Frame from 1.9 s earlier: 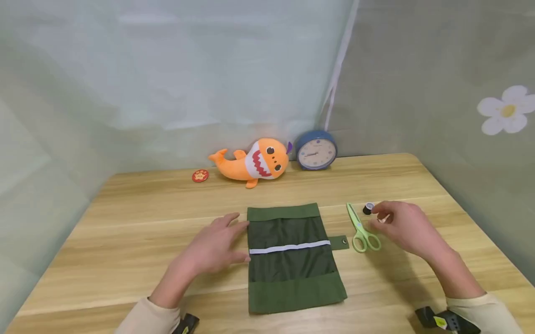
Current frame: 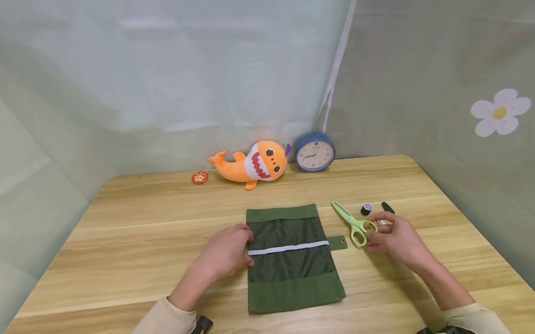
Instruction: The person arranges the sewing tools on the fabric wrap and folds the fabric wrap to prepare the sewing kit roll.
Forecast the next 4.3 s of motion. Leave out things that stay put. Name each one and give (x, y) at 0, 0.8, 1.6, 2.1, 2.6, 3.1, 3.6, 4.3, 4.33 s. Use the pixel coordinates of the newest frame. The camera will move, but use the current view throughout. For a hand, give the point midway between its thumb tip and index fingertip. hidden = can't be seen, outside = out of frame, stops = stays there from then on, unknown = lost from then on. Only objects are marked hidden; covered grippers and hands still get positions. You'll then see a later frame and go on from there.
light green scissors: (354, 223) (321, 208) (299, 215) (292, 219) (288, 224) (286, 225) (282, 225) (272, 224) (271, 225)
right hand: (358, 228) (331, 209) (303, 205) (297, 208) (290, 210) (287, 209) (281, 208) (265, 206) (264, 206)

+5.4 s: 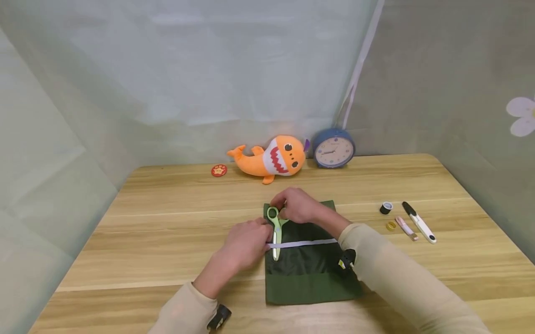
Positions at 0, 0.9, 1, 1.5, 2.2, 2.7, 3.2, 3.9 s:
light green scissors: (278, 230) (277, 231) (277, 232) (275, 235) (275, 239) (275, 240) (277, 244) (277, 244)
left hand: (258, 247) (257, 245) (257, 245) (257, 246) (255, 248) (255, 248) (255, 247) (273, 248)
right hand: (266, 212) (274, 217) (273, 218) (271, 221) (269, 224) (269, 225) (295, 196) (390, 200)

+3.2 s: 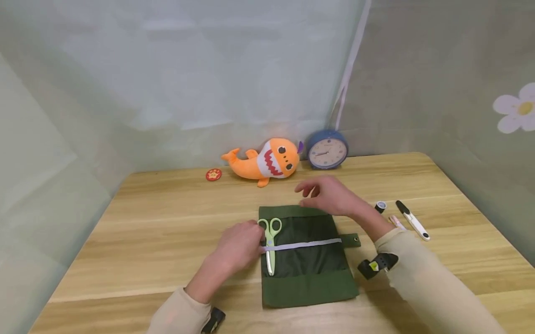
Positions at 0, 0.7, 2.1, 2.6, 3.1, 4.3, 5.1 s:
black thread spool: (380, 207) (380, 207) (316, 208) (293, 225) (289, 233) (289, 236) (287, 238)
left hand: (251, 251) (269, 251) (270, 251) (269, 251) (270, 250) (268, 246) (267, 245)
right hand: (289, 199) (383, 200) (310, 207) (288, 223) (284, 230) (281, 232) (281, 234)

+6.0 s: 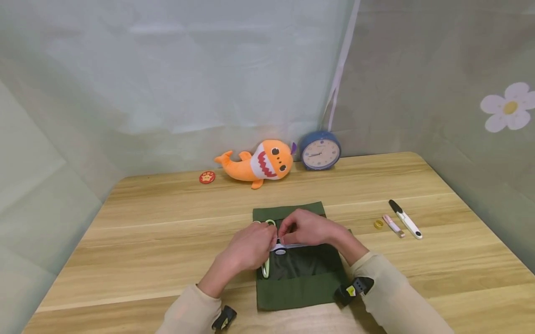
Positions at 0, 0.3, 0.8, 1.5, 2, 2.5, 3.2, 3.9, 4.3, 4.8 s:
white thread snips with black cap: (405, 219) (405, 219) (405, 219) (405, 219) (405, 219) (405, 219) (405, 218) (405, 210) (403, 204) (394, 199)
left hand: (261, 247) (261, 246) (261, 246) (266, 244) (276, 244) stops
right hand: (272, 243) (273, 251) (273, 251) (299, 211) (378, 200) (408, 223) (404, 229) (406, 218) (404, 210) (398, 202)

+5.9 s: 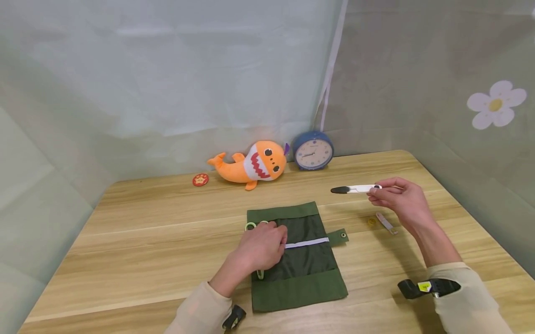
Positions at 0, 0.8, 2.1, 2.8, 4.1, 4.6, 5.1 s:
white thread snips with black cap: (356, 189) (339, 194) (296, 217) (290, 230) (289, 248) (288, 250) (292, 255)
right hand: (365, 189) (345, 186) (292, 200) (282, 210) (274, 229) (276, 231) (280, 222)

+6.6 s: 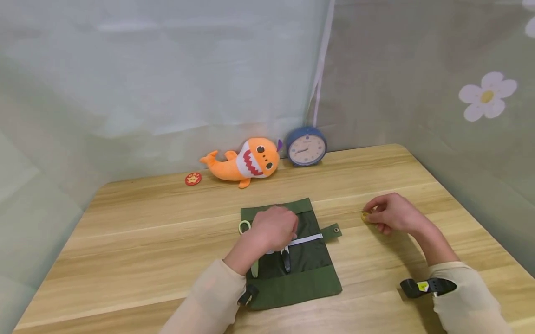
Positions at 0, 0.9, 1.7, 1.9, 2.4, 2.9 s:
gold thimble ring: (365, 216) (334, 204) (296, 230) (296, 231) (296, 232) hidden
right hand: (357, 217) (326, 207) (289, 232) stops

